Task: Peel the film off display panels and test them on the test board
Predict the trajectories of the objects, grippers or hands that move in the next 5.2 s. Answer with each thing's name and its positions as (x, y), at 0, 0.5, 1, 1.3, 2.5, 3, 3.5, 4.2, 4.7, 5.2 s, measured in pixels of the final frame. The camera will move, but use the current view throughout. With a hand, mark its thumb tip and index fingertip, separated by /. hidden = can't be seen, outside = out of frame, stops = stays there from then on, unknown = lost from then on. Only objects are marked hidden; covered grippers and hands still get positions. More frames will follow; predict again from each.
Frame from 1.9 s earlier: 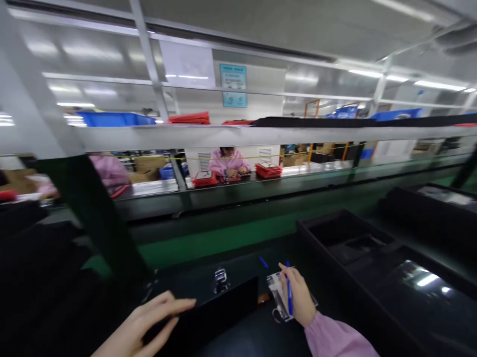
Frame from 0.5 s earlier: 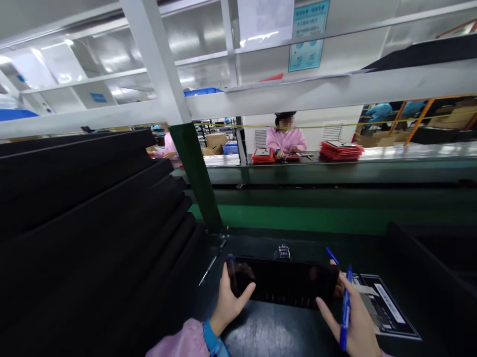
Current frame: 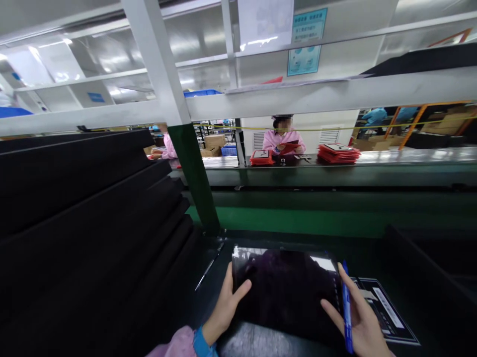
black display panel with silver back: (287, 293) (291, 298) (306, 292) (310, 286) hidden (275, 278) (275, 272) (285, 280) (288, 282) (282, 277)
blue pen: (347, 308) (368, 308) (380, 314) (387, 314) (382, 318) (340, 251) (358, 271) (365, 289) (366, 285) (387, 284)
clear protective film: hidden hidden hidden hidden (283, 273) (288, 264) (281, 265) (283, 258) (294, 217) (282, 269)
left hand: (246, 276)/(237, 257) (241, 264)/(238, 261) unknown
right hand: (324, 297)/(333, 265) (341, 296)/(356, 311) (354, 291)/(372, 313) (360, 288)/(381, 311) (350, 298)/(375, 332) (304, 235)/(332, 250) (314, 248)/(347, 263) (334, 265)/(353, 280) (340, 262)/(356, 272) (369, 258)/(363, 267)

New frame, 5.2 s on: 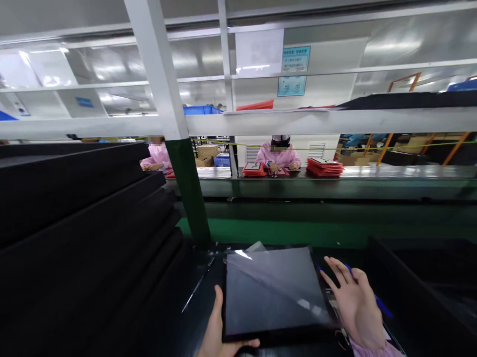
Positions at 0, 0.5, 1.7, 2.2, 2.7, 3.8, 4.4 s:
black display panel with silver back: (274, 292) (280, 297) (266, 296) (270, 298) (264, 340) (281, 354) (281, 354)
blue pen: (370, 293) (263, 315) (362, 323) (358, 309) (368, 346) (358, 348) (352, 346)
clear protective film: (274, 283) (280, 295) hidden hidden hidden hidden hidden
left hand: (224, 280)/(250, 296) (225, 288)/(252, 296) (232, 287)/(234, 292) (235, 285)/(247, 295) (243, 337)/(228, 327) (244, 306)/(266, 296) (254, 286)/(277, 265)
right hand: (353, 268)/(349, 277) (261, 318)/(261, 329) (350, 309)/(344, 300) (345, 294)/(350, 303) (340, 345)/(338, 349) (319, 312)/(332, 344) (321, 325)/(338, 351)

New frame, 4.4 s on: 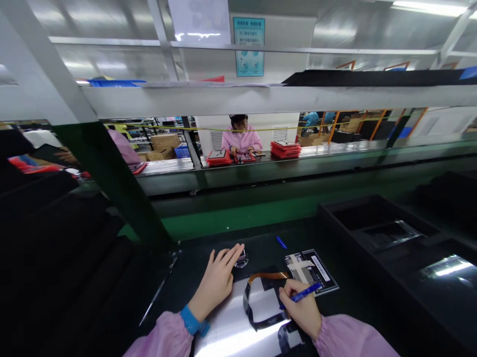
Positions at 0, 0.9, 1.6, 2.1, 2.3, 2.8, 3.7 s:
black display panel with silver back: (250, 319) (250, 319) (250, 319) (250, 319) (250, 319) (248, 322) (239, 211)
blue pen: (301, 295) (285, 312) (309, 312) (292, 315) (291, 315) (305, 345) (281, 209)
left hand: (221, 272)/(242, 246) (262, 302)/(268, 313) (243, 314)/(239, 329) (252, 318)/(248, 289) (249, 325)/(248, 292) (214, 294)/(217, 281) (167, 271)/(177, 266)
right hand: (279, 286)/(291, 302) (273, 296)/(264, 301) (287, 287)/(278, 278) (276, 291)/(270, 287) (276, 286)/(270, 283) (281, 334)/(279, 328) (263, 202)/(266, 208)

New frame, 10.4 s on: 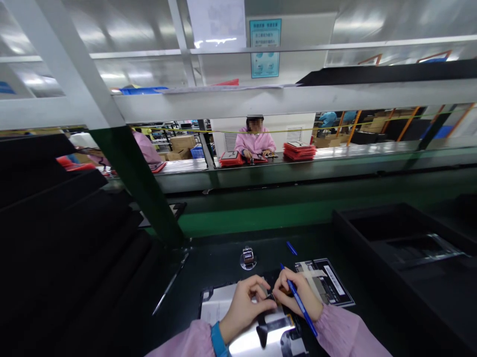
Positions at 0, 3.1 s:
black display panel with silver back: (252, 319) (257, 311)
blue pen: (298, 299) (323, 285)
left hand: (280, 303)/(269, 291) (207, 312)/(213, 305)
right hand: (276, 290)/(290, 290) (313, 265)/(309, 266)

